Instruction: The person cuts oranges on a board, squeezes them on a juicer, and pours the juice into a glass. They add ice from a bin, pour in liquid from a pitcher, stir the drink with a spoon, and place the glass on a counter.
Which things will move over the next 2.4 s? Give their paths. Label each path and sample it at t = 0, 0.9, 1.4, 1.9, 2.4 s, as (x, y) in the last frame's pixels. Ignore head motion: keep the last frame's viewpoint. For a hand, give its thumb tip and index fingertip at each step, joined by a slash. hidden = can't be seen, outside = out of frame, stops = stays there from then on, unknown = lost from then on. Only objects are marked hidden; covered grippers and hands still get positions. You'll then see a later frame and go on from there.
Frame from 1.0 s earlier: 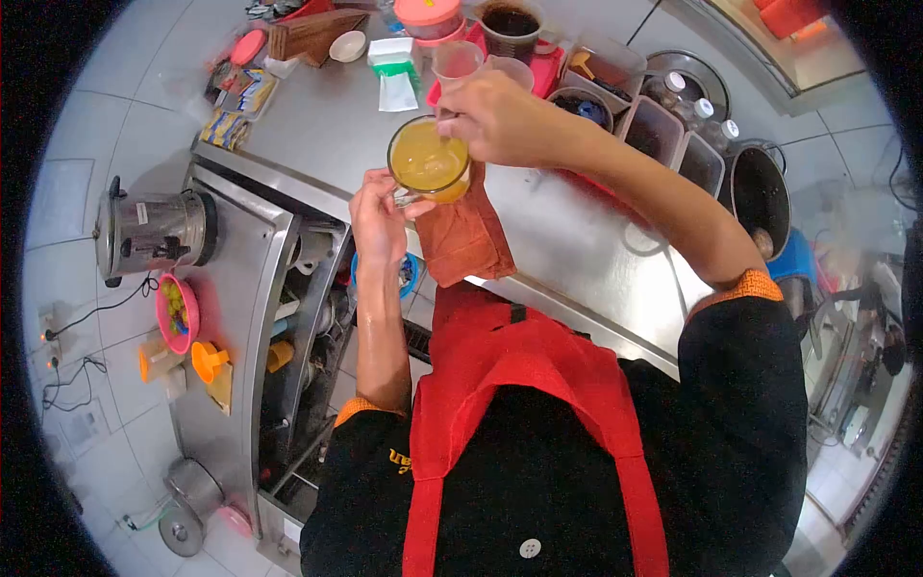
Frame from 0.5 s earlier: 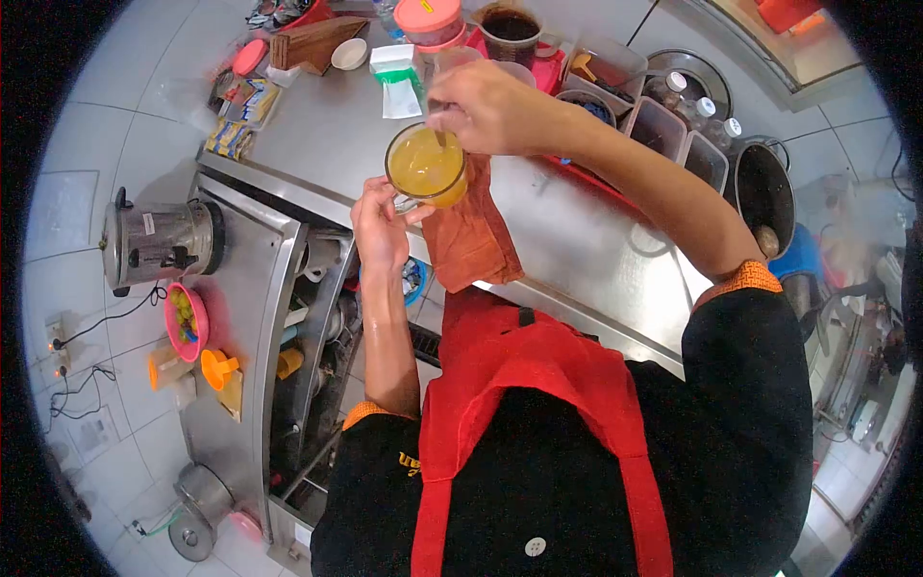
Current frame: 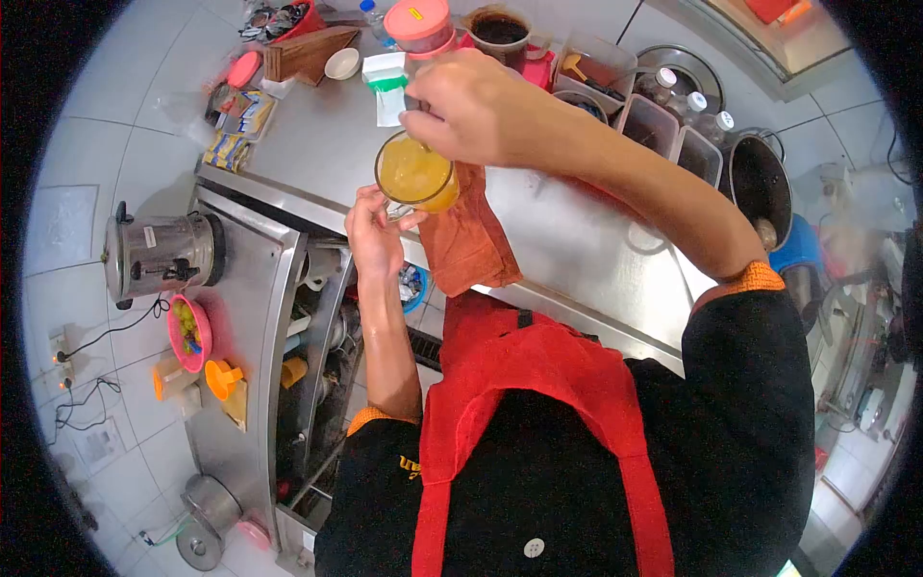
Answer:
glass mug of orange juice: (417, 175) (512, 45) outside outside hidden
left hand: (377, 191)/(386, 201) (431, 37)/(428, 72) unknown
right hand: (415, 119)/(431, 106) (624, 72)/(632, 73) (681, 145)/(680, 132) (680, 232)/(669, 222) (633, 221)/(622, 209)

